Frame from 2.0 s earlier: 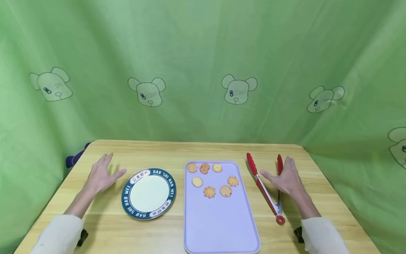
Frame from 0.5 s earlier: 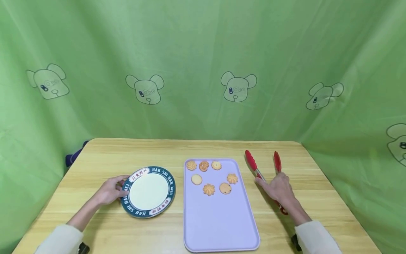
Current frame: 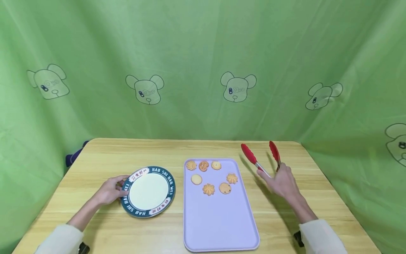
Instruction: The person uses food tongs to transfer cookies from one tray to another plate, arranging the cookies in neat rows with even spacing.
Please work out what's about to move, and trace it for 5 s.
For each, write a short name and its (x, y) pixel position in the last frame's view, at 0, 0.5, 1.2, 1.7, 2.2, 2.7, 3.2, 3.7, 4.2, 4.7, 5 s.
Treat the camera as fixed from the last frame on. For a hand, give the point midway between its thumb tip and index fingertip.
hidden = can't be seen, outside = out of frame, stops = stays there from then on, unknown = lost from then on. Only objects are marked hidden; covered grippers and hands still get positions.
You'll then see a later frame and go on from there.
red-tipped metal tongs: (270, 171) (258, 171) (242, 185) (238, 191) (238, 194) (235, 191) (219, 179) (191, 176) (172, 178) (168, 180) (169, 182)
flower-shaped cookie: (209, 189) (209, 189) (209, 189) (209, 189) (208, 188) (206, 184) (190, 174) (164, 172) (147, 176) (145, 179) (144, 180)
right hand: (278, 168) (264, 171) (250, 183) (246, 190) (246, 194) (244, 190) (226, 179) (199, 176) (180, 178) (177, 180) (178, 181)

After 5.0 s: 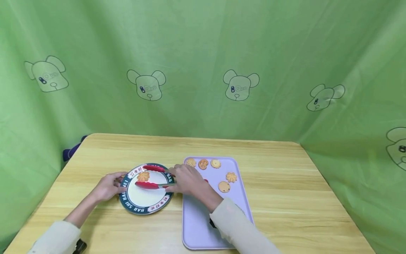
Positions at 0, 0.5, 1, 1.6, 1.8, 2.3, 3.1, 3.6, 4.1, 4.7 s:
red-tipped metal tongs: (169, 180) (193, 179) (214, 180) (223, 185) (223, 184) (222, 182) (191, 176) (182, 179) (183, 180) (208, 181)
pale plain round cookie: (196, 177) (196, 177) (196, 177) (196, 177) (196, 175) (194, 172) (163, 169) (156, 174) stops
right hand: (178, 179) (201, 178) (223, 179) (231, 185) (231, 185) (230, 181) (199, 175) (191, 180) (192, 180) (215, 179)

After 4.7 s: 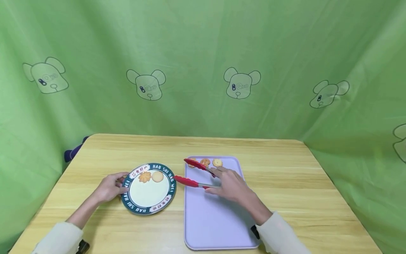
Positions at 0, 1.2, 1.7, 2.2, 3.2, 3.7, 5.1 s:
red-tipped metal tongs: (210, 181) (254, 196) (256, 200) (253, 195) (195, 179) (171, 186) (186, 191)
round chocolate chip cookie: (226, 185) (226, 185) (226, 185) (222, 182) (165, 174) (142, 184) (136, 189)
right hand: (217, 179) (261, 197) (263, 200) (259, 194) (203, 179) (179, 186) (195, 191)

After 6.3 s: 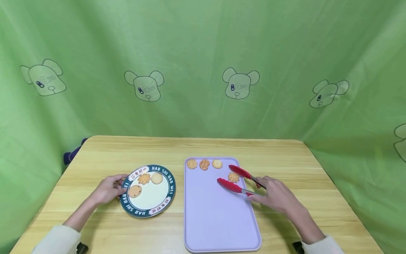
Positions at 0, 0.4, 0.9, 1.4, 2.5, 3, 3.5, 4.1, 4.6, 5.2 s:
red-tipped metal tongs: (254, 188) (256, 188) (257, 188) (253, 186) (192, 181) (176, 188) (172, 190) (191, 189) (225, 181) (240, 178)
flower-shaped cookie: (233, 178) (233, 178) (233, 177) (230, 174) (167, 176) (151, 185) (149, 189) stops
right hand: (260, 187) (263, 187) (264, 191) (261, 187) (201, 181) (185, 188) (180, 190) (200, 188) (233, 181) (248, 178)

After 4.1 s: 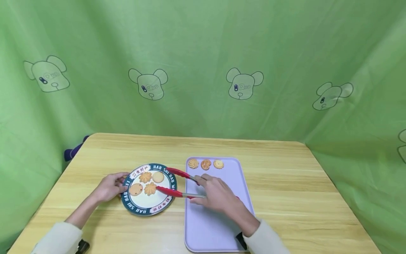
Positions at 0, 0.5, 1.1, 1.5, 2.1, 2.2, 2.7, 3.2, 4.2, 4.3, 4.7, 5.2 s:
red-tipped metal tongs: (193, 188) (227, 182) (242, 179) (241, 179) (242, 178) (239, 176) (222, 178) (203, 186) (195, 190) (199, 189) (218, 182) (230, 179)
pale ring-shaped cookie: (218, 164) (218, 164) (218, 164) (219, 163) (219, 161) (217, 161) (196, 163) (174, 176) (163, 188) stops
right hand: (202, 188) (235, 181) (250, 179) (250, 179) (250, 177) (249, 176) (231, 178) (212, 186) (204, 190) (208, 189) (226, 182) (238, 180)

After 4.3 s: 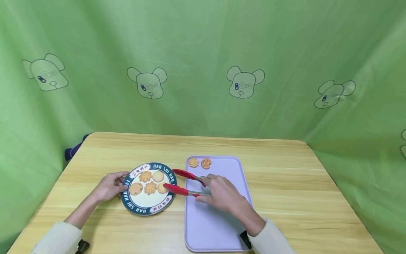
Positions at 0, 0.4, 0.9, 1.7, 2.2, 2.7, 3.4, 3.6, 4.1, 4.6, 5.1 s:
red-tipped metal tongs: (199, 188) (218, 181) (230, 178) (230, 176) (228, 175) (207, 181) (177, 200) (174, 202) (173, 202) (197, 193) (216, 179)
brown pretzel-shaped cookie: (206, 164) (206, 164) (206, 164) (206, 163) (202, 162) (178, 169) (144, 197) (141, 200) stops
right hand: (208, 188) (226, 181) (238, 179) (239, 176) (236, 175) (216, 181) (185, 200) (181, 202) (182, 202) (207, 193) (225, 180)

